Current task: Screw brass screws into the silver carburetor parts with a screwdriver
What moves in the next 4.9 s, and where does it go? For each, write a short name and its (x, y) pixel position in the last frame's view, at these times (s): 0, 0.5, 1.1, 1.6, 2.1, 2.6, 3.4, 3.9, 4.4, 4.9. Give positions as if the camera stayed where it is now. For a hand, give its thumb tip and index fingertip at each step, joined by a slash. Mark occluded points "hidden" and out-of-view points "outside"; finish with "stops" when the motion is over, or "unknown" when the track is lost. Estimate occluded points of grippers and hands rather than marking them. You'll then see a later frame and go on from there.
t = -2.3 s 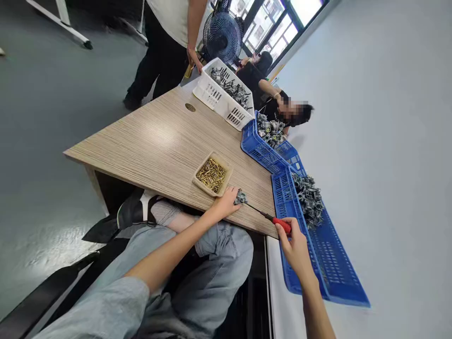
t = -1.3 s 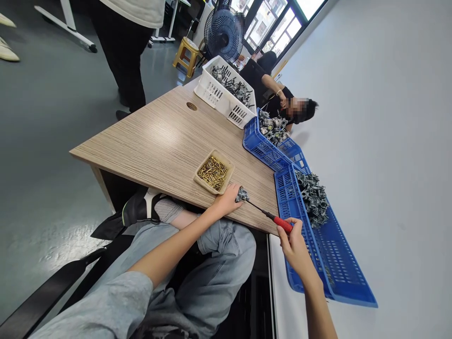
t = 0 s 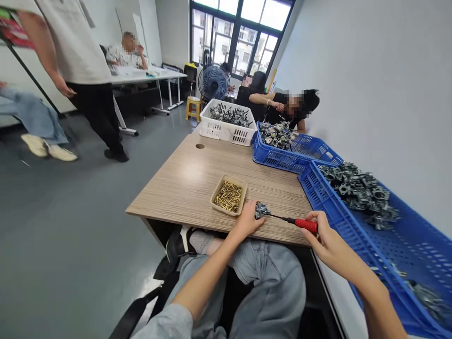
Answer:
left hand: (265, 219)/(261, 205) (264, 219)/(261, 203) (264, 215)/(261, 203) (264, 212)/(260, 202) (262, 212)/(261, 203) (263, 213)/(261, 206) (260, 212)/(260, 204) (260, 212)/(260, 203) (260, 213)/(261, 204) (261, 204)/(260, 205)
right hand: (302, 228)/(306, 222) (298, 227)/(304, 225) (306, 229)/(304, 223) (303, 223)/(305, 221) (298, 215)/(307, 221) (299, 222)/(302, 218) (301, 220)/(304, 220) (300, 220)/(305, 220) (304, 226)/(301, 223) (299, 225)/(302, 222)

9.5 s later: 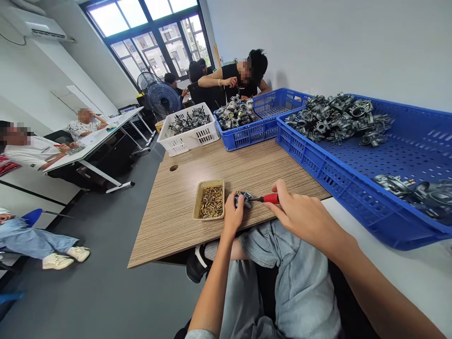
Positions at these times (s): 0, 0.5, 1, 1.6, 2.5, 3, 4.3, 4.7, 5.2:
right hand: (270, 203)/(277, 195) (272, 204)/(275, 198) (269, 200)/(278, 197) (271, 203)/(273, 198) (270, 197)/(281, 197) (269, 203)/(270, 196) (268, 203)/(271, 197) (269, 202)/(272, 197) (263, 195)/(276, 196)

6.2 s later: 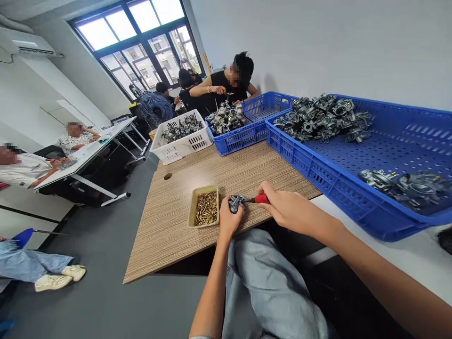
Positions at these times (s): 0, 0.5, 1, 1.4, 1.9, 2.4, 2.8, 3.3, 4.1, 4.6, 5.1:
right hand: (264, 203)/(264, 199) (260, 198)/(270, 194) (270, 207)/(263, 205) (264, 204)/(264, 199) (264, 199)/(270, 195) (271, 205)/(265, 204) (267, 205)/(264, 202) (265, 200)/(272, 196) (265, 207)/(265, 204) (261, 200)/(269, 197) (266, 207)/(262, 204)

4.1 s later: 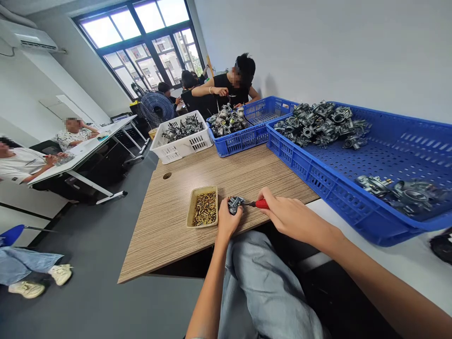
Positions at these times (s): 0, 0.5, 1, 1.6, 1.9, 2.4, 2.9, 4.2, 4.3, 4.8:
right hand: (265, 208)/(264, 206) (261, 202)/(269, 199) (266, 209)/(262, 206) (263, 206)/(264, 200) (261, 202)/(270, 198) (264, 205)/(266, 199) (266, 206)/(266, 201) (267, 208)/(265, 202) (266, 208)/(264, 203) (259, 199)/(271, 197)

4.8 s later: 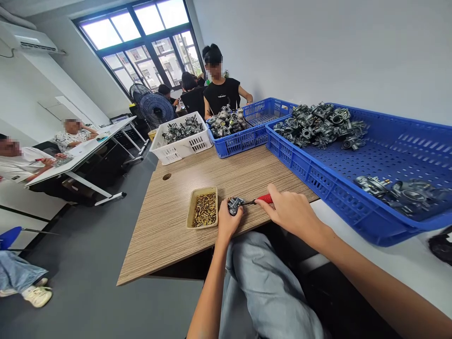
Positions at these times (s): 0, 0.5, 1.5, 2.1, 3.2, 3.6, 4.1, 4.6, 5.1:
right hand: (259, 200)/(271, 198) (269, 207)/(265, 203) (259, 203)/(272, 202) (267, 208)/(263, 204) (268, 208)/(264, 204) (268, 207)/(265, 204) (264, 204)/(267, 199) (259, 202)/(274, 202) (258, 203)/(271, 201)

